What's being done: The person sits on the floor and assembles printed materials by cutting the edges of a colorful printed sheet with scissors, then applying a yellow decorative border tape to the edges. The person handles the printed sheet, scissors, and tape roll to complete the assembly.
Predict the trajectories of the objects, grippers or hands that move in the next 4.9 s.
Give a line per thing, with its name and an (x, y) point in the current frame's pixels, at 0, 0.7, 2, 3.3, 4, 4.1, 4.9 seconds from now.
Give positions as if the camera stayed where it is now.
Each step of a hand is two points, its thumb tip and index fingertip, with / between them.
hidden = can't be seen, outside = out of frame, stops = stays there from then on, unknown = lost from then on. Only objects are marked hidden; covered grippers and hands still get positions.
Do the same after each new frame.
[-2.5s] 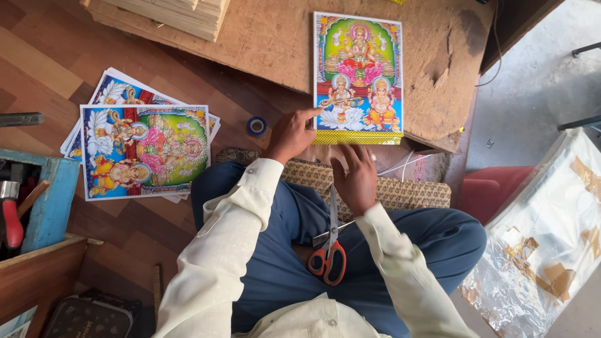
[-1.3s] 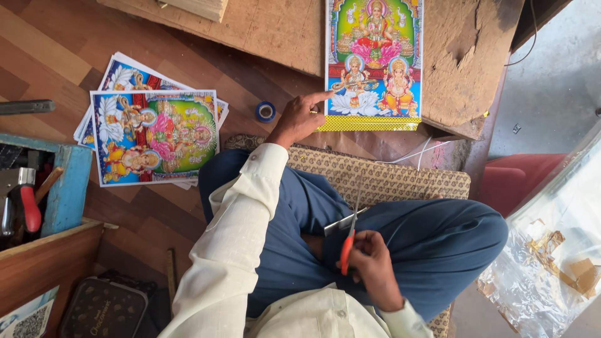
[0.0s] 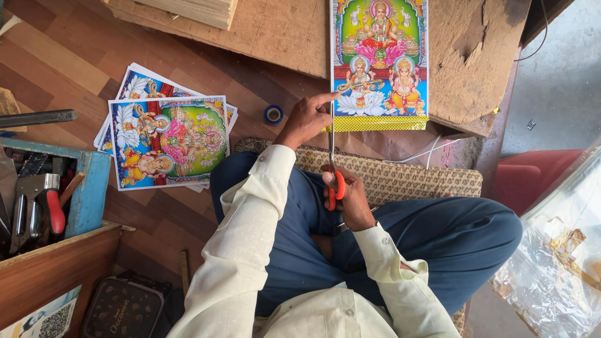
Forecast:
deity picture board with yellow tape edging: (379, 56) (379, 56) (377, 61) (465, 232) (457, 225) (455, 222) (452, 221)
orange-handled scissors: (332, 164) (332, 166) (341, 192) stops
yellow patterned tape roll: (323, 111) (323, 110) (277, 47) (283, 47) stops
left hand: (328, 118)/(337, 94) (326, 117)/(335, 94) (315, 56)/(302, 43) (411, 193)/(417, 186) (402, 193)/(405, 187) (399, 191)/(402, 183) (396, 189)/(400, 183)
right hand: (326, 173)/(321, 171) (322, 175)/(322, 167) (365, 126)/(349, 121) (510, 257)/(579, 260) (511, 214)/(551, 206) (505, 216)/(553, 211) (503, 213)/(555, 209)

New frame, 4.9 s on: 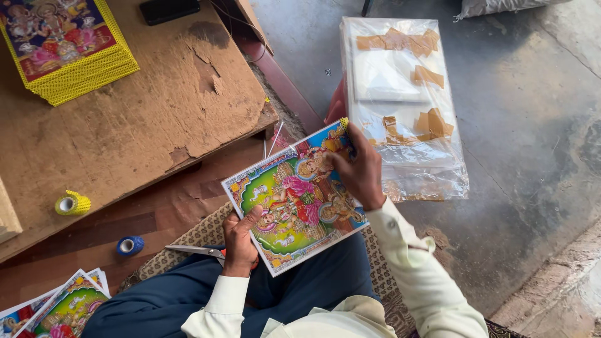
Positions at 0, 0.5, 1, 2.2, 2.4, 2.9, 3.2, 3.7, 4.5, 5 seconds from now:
deity picture board with yellow tape edging: (297, 196) (301, 196) (291, 183) (258, 206) (248, 196) (224, 180) (223, 183) (208, 181) (169, 154) (169, 148)
left hand: (256, 209)/(259, 200) (257, 208)/(259, 199) (234, 202)/(234, 193) (207, 218)/(209, 204) (194, 217)/(195, 205) (181, 215)/(185, 201) (187, 213)/(199, 200) (194, 211)/(206, 200) (191, 179)/(187, 176) (173, 207)/(167, 207)
right hand: (331, 155)/(351, 124) (349, 152)/(346, 142) (376, 193)/(364, 188) (310, 143)/(297, 133) (313, 168)/(302, 164) (322, 196)/(307, 186) (318, 188)/(293, 179) (244, 209)/(219, 173) (238, 171)/(234, 171) (246, 161)/(242, 158)

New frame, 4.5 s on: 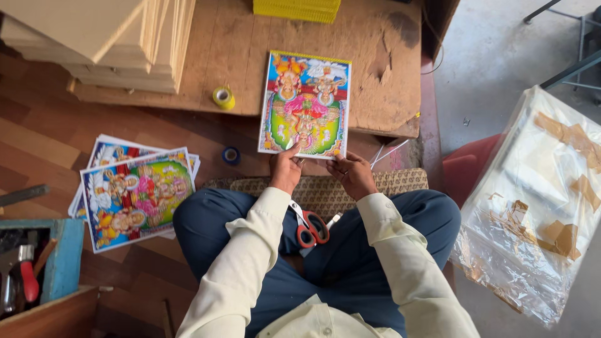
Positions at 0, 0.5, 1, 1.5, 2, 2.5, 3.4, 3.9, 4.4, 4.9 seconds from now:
yellow patterned tape roll: (224, 98) (224, 98) (224, 98) (224, 98) (234, 95) (308, 156) (311, 172) (271, 163) (267, 160) (264, 158)
left hand: (302, 135)/(297, 131) (271, 147)/(265, 144) (282, 147)/(280, 144) (268, 135)/(255, 131) (242, 107)/(232, 98) (303, 164)/(305, 153) (321, 181)/(311, 174) (291, 169)/(271, 172) (280, 161)/(275, 161) (279, 159)/(275, 159)
right hand: (340, 154)/(335, 151) (351, 151)/(347, 146) (362, 134)/(364, 132) (360, 134)/(364, 131) (326, 152)/(323, 152) (324, 150)/(321, 150) (326, 171)/(324, 169) (364, 150)/(363, 153) stops

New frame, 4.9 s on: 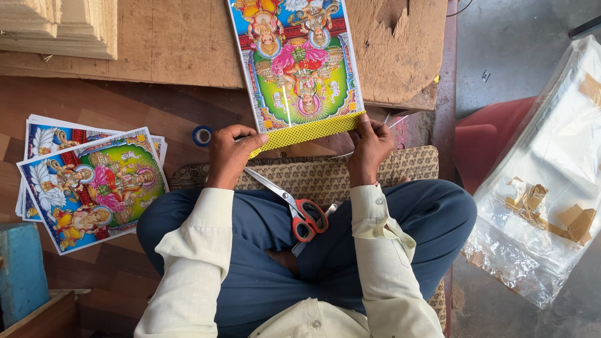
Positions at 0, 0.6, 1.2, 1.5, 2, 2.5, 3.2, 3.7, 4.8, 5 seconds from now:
orange-handled scissors: (296, 206) (296, 206) (296, 206) (296, 206) (296, 206) (296, 206) (296, 206) (296, 206) (304, 209) (296, 220)
left hand: (264, 137)/(259, 136) (269, 136)/(263, 134) (270, 133)/(265, 134) (270, 133)/(265, 133) (270, 134)/(263, 133) (269, 131)/(264, 132) (271, 130)/(269, 128) (275, 127)/(272, 128) (275, 119)/(277, 119) (275, 120)/(277, 121)
right hand: (368, 116)/(364, 122) (370, 112)/(375, 106) (371, 113)/(372, 105) (370, 113)/(372, 106) (370, 113)/(371, 106) (370, 112)/(372, 107) (358, 116)/(369, 102) (329, 143)/(334, 115) (306, 225)/(307, 204) (302, 223)/(292, 218)

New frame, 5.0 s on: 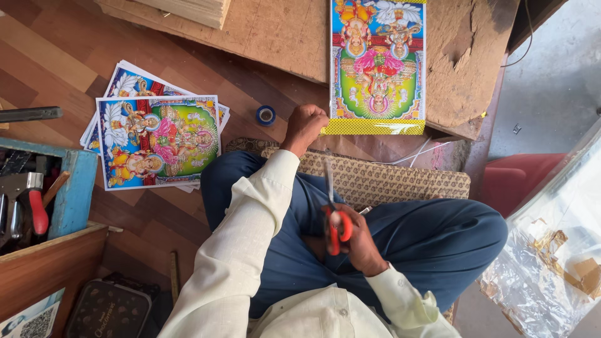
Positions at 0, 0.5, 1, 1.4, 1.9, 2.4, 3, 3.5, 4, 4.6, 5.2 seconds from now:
deity picture board with yellow tape edging: (377, 62) (377, 62) (377, 62) (377, 62) (377, 62) (377, 62) (377, 64) (377, 64) (429, 74) (384, 142) (393, 140)
orange-handled scissors: (332, 208) (331, 168) (331, 165) (331, 166) (331, 167) (341, 195) stops
left hand: (326, 119)/(326, 121) (325, 118)/(324, 118) (325, 118)/(326, 118) (325, 118)/(327, 118) (325, 117)/(327, 116) (327, 117)/(327, 115) (324, 122)/(325, 117) (293, 61)/(284, 31) (331, 63)/(314, 32) (347, 110)/(338, 93) (350, 94)/(352, 93)
right hand: (336, 213)/(323, 210) (332, 179)/(322, 171) (327, 177)/(324, 165) (323, 179)/(323, 166) (327, 179)/(323, 166) (342, 221)/(350, 197) (380, 119)/(375, 117) (375, 116)/(371, 112) (430, 123)/(436, 112) (398, 130)/(396, 115) (446, 133)/(439, 125)

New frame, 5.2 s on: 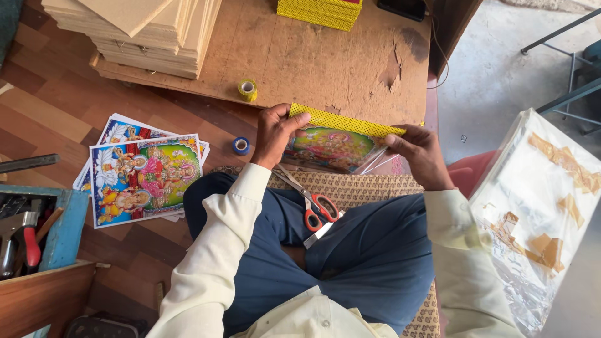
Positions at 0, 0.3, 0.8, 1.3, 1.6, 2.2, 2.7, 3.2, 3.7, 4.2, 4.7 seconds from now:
deity picture board with yellow tape edging: (340, 141) (338, 145) (338, 147) (335, 140) (327, 143) (326, 143) (330, 142) (338, 148) (336, 133) (333, 129) (339, 145)
flat metal strip: (323, 230) (323, 230) (323, 230) (323, 230) (323, 230) (323, 230) (323, 230) (323, 230) (321, 232) (331, 214) (393, 173)
left hand: (306, 115)/(308, 115) (301, 117)/(303, 119) (301, 119)/(304, 121) (300, 123)/(302, 127) (302, 125)/(303, 131) (303, 121)/(305, 126) (299, 127)/(301, 131) (300, 124)/(304, 126) (301, 104)/(302, 114) (297, 101)/(299, 106) (296, 126)/(297, 126)
right hand: (389, 137)/(384, 133) (387, 131)/(383, 134) (388, 136)/(384, 140) (382, 124)/(395, 113) (337, 135)/(340, 121) (346, 125)/(351, 107) (334, 148)/(325, 132) (383, 136)/(372, 129) (336, 222)/(327, 214) (336, 213)/(333, 204) (406, 172)/(412, 173)

